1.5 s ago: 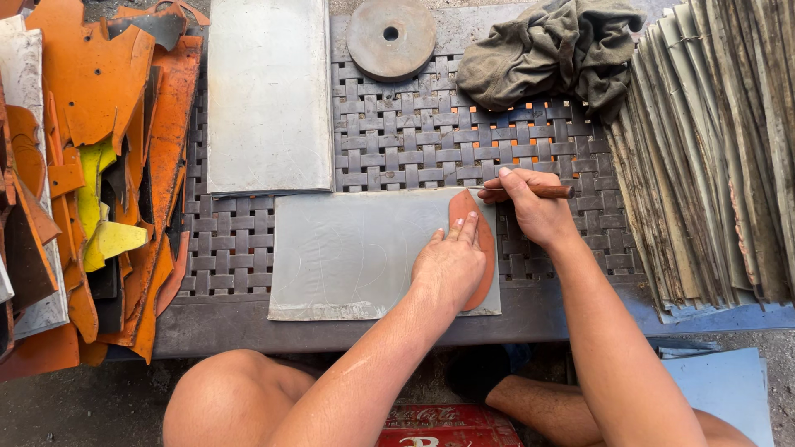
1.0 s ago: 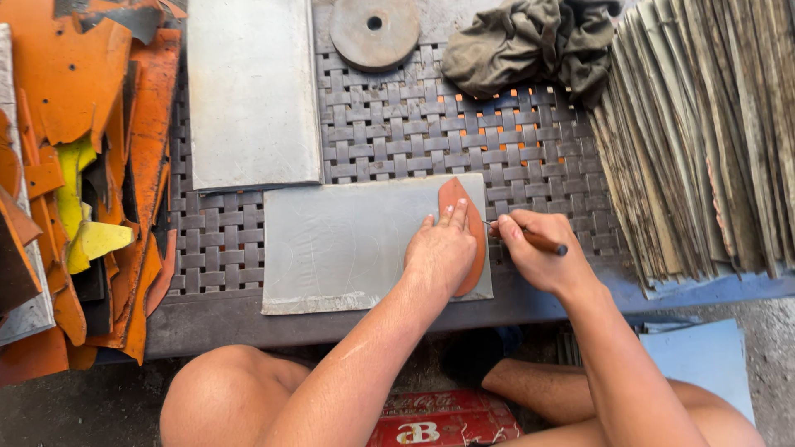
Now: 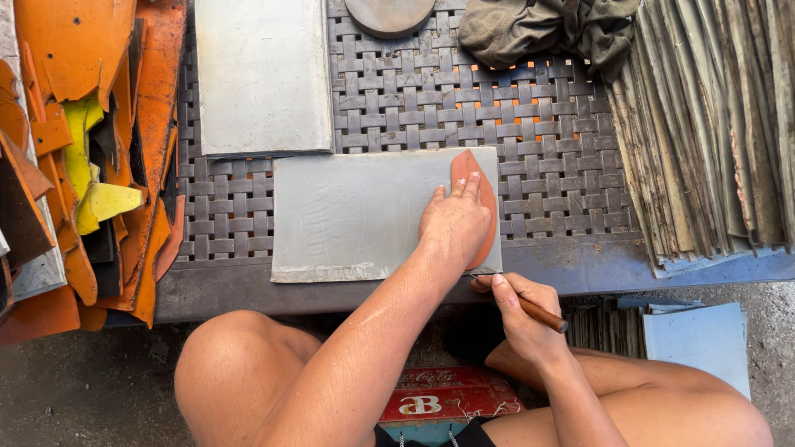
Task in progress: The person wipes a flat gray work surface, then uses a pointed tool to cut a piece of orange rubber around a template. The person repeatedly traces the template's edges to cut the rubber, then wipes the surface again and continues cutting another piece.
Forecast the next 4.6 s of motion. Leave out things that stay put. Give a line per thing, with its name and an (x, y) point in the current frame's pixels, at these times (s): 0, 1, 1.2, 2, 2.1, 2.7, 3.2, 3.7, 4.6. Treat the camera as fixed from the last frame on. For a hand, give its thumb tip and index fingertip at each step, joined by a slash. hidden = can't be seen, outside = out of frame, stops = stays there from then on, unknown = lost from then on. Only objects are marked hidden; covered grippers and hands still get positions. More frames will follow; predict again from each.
wooden-handled scribing tool: (524, 303) (472, 313) (489, 312) (471, 207) (464, 215) (468, 188) (471, 186) (458, 152) (592, 166)
curved orange template: (483, 205) (485, 200) (490, 199) (472, 226) (467, 193) (472, 227) (475, 237) (479, 226) (471, 199)
left hand: (455, 234)/(468, 214) (464, 240)/(477, 213) (464, 235)/(476, 218) (494, 240)/(502, 210) (489, 241)/(498, 210) (475, 247)/(491, 214) (462, 249)/(484, 213) (459, 246)/(488, 210) (489, 245)/(492, 204)
right hand: (496, 278)/(481, 281) (455, 286)/(454, 269) (475, 290)/(475, 281) (458, 214)/(472, 211) (461, 224)/(471, 215) (454, 206)/(467, 207) (435, 193)/(466, 192) (436, 166)/(459, 174) (546, 147)/(549, 149)

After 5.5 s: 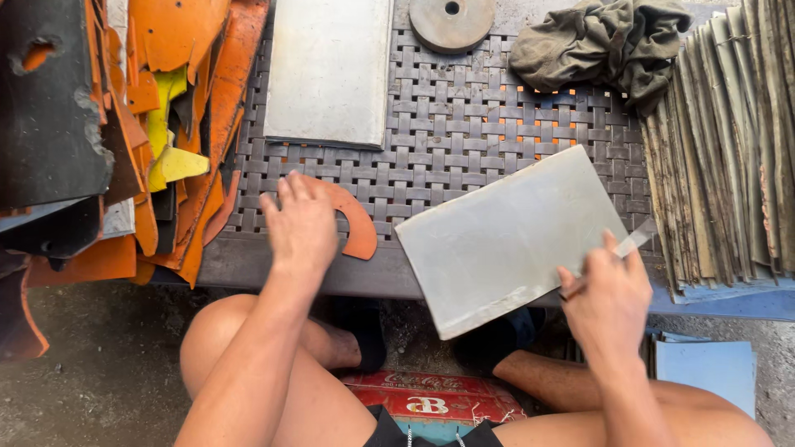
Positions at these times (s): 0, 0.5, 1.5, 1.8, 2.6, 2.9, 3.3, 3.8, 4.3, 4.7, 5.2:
wooden-handled scribing tool: (606, 261) (557, 364) (396, 137) (400, 136) outside outside outside (682, 156) (576, 153) (606, 228) (597, 234)
curved orange template: (347, 209) (352, 215) (352, 215) (352, 215) (352, 215) (352, 215) (352, 215) (360, 222) (359, 222) (349, 207) (349, 207)
gray metal sheet: (512, 241) (536, 264) (328, 58) (335, 61) (337, 53) stops
gray metal sheet: hidden hidden hidden hidden outside outside outside (561, 214) (496, 223) (493, 208) (501, 211)
olive green rag: (599, 50) (599, 50) (599, 50) (599, 50) (599, 50) (599, 50) (599, 50) (599, 50) (599, 50) (599, 50) (624, 40)
left hand: (328, 225)/(317, 193) (454, 298)/(422, 256) (312, 140)/(265, 96) (314, 153)/(275, 105) (300, 150)/(276, 103) (301, 152)/(274, 103) (328, 151)/(304, 110) (324, 219)/(357, 195) (336, 203)/(350, 185) (454, 215)/(456, 173) (600, 74)/(639, 18)
right hand: (551, 271)/(588, 260) (517, 339)/(540, 334) (359, 153)/(382, 105) (368, 160)/(389, 99) (758, 82)/outside outside (684, 182)/(706, 182) (658, 151)/(659, 144) (550, 157)/(556, 150) (580, 219)/(591, 205) (584, 217)/(589, 205)

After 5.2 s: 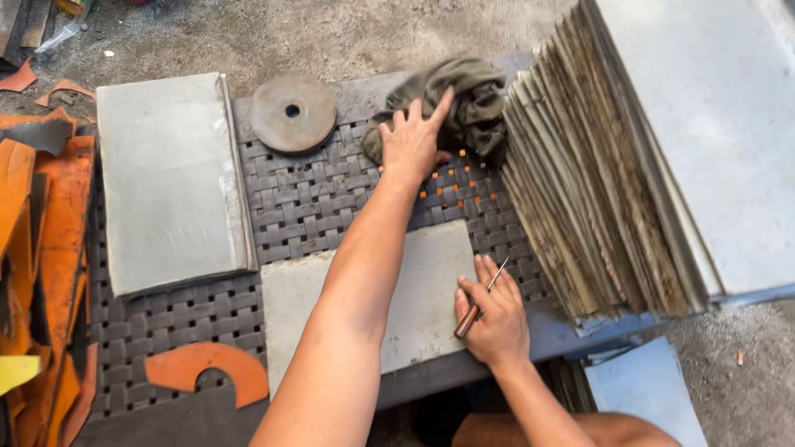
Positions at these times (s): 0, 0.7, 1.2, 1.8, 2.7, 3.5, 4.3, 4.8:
wooden-handled scribing tool: (477, 305) (480, 308) (481, 304) (476, 302) (513, 287) (465, 256) (442, 278) (421, 288)
gray metal sheet: (391, 304) (391, 304) (391, 304) (391, 304) (391, 304) (391, 304) (391, 304) (341, 349)
olive green rag: (445, 109) (358, 285) (356, 306) (339, 304) (504, 274) (466, 245) (514, 269) (514, 269)
left hand: (436, 143)/(447, 91) (430, 324)/(423, 277) (422, 305)/(422, 275) (414, 293)/(400, 262) (344, 333)/(328, 294) (344, 332)/(329, 293) (333, 349)/(320, 310) (321, 382)/(288, 335)
right hand: (460, 292)/(462, 276) (463, 295)/(465, 280) (464, 296)/(465, 280) (462, 291)/(464, 276) (493, 282)/(486, 264) (458, 246)/(450, 228) (418, 285)/(422, 254) (397, 292)/(400, 265)

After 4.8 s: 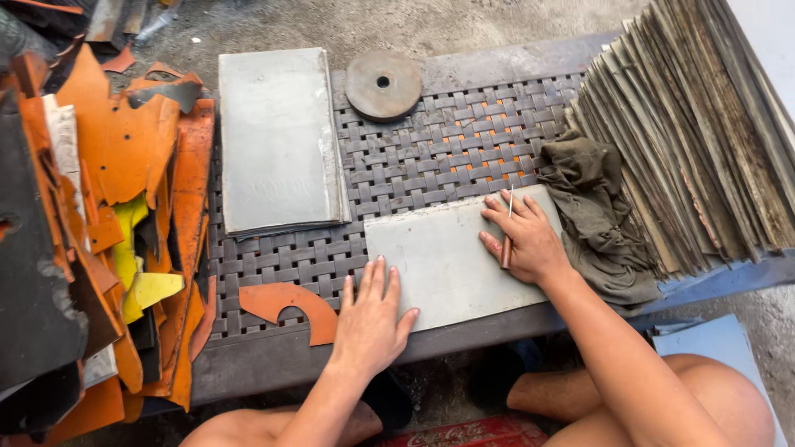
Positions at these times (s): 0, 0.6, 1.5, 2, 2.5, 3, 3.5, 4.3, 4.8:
wooden-handled scribing tool: (508, 233) (518, 223) (446, 281) (439, 278) stops
curved orange template: (296, 297) (319, 285) (405, 255) stops
gray metal sheet: (462, 258) (472, 231) (474, 242) stops
left hand: (415, 305)/(387, 262) (354, 324)/(321, 314) (403, 301)/(383, 248) (402, 305)/(384, 250) (398, 306)/(384, 247) (378, 282)/(386, 248) (381, 282)/(386, 249) (397, 309)/(384, 249) (393, 280)/(400, 241)
right hand: (485, 236)/(488, 212) (495, 225)/(499, 203) (420, 311)/(417, 250) (408, 320)/(405, 256) (407, 319)/(406, 256) (409, 322)/(407, 258) (408, 325)/(407, 257) (410, 322)/(410, 266) (412, 314)/(412, 267)

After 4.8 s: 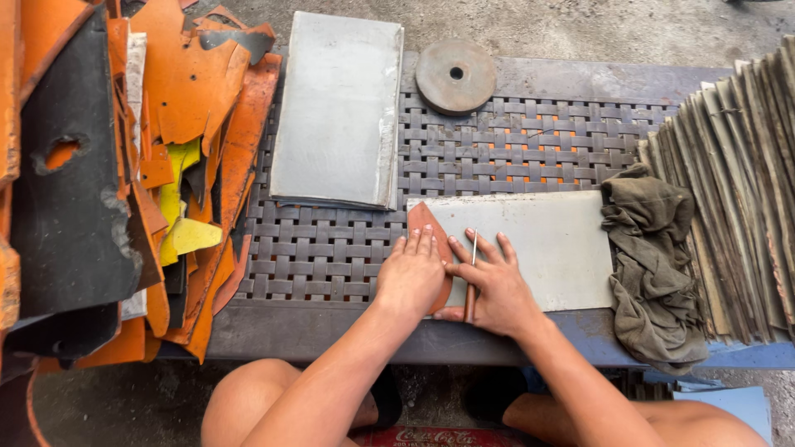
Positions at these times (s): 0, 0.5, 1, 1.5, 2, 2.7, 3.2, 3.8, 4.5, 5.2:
wooden-handled scribing tool: (471, 283) (483, 200) (478, 210) (480, 312) (498, 343) (536, 310) (448, 360) (473, 356) (441, 358) (443, 243)
left hand: (421, 276)/(434, 237) (427, 270)/(435, 234) (425, 275)/(432, 235) (429, 278)/(432, 240) (424, 276)/(437, 237) (430, 272)/(437, 250) (427, 268)/(437, 257) (430, 273)/(441, 257) (429, 274)/(441, 255) (442, 270)/(456, 240)
right hand: (439, 314)/(446, 267) (461, 187)/(450, 197) (454, 198)/(448, 209) (464, 292)/(468, 306) (478, 323)/(462, 326) (510, 282)/(497, 294) (425, 336)/(426, 325) (445, 334)/(446, 329) (418, 332)/(425, 328) (416, 252)/(416, 244)

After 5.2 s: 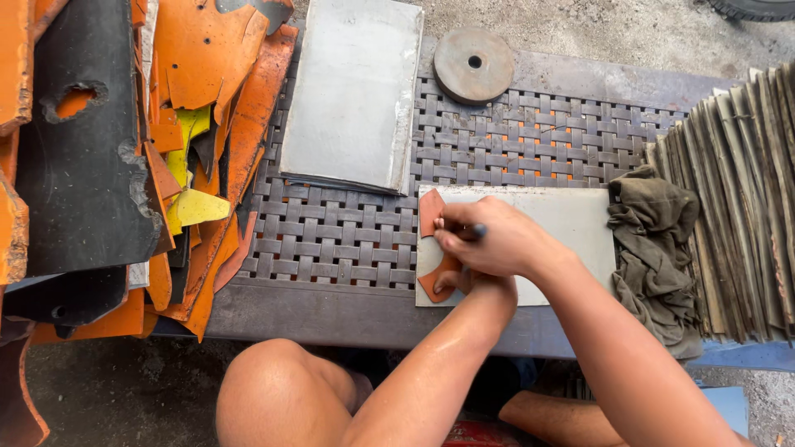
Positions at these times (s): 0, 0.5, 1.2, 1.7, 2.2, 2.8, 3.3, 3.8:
wooden-handled scribing tool: (467, 230) (420, 267) (430, 224) (449, 181) (426, 178) (417, 163) (472, 119) (554, 259)
curved orange template: (445, 251) (436, 204) (445, 253) (454, 244) (454, 244) (454, 241) (450, 233) (430, 246)
left hand: (453, 258)/(468, 228) (443, 266)/(460, 237) (437, 270)/(456, 235) (429, 269)/(448, 227) (430, 270)/(449, 228) (430, 270)/(446, 226) (430, 265)/(446, 225) (453, 313)/(414, 264)
right hand: (439, 237)/(437, 229) (417, 270)/(418, 258) (420, 228)/(428, 222) (421, 190)/(446, 197) (407, 193)/(427, 197) (402, 183)/(422, 185) (451, 132)/(460, 144) (526, 251)/(542, 246)

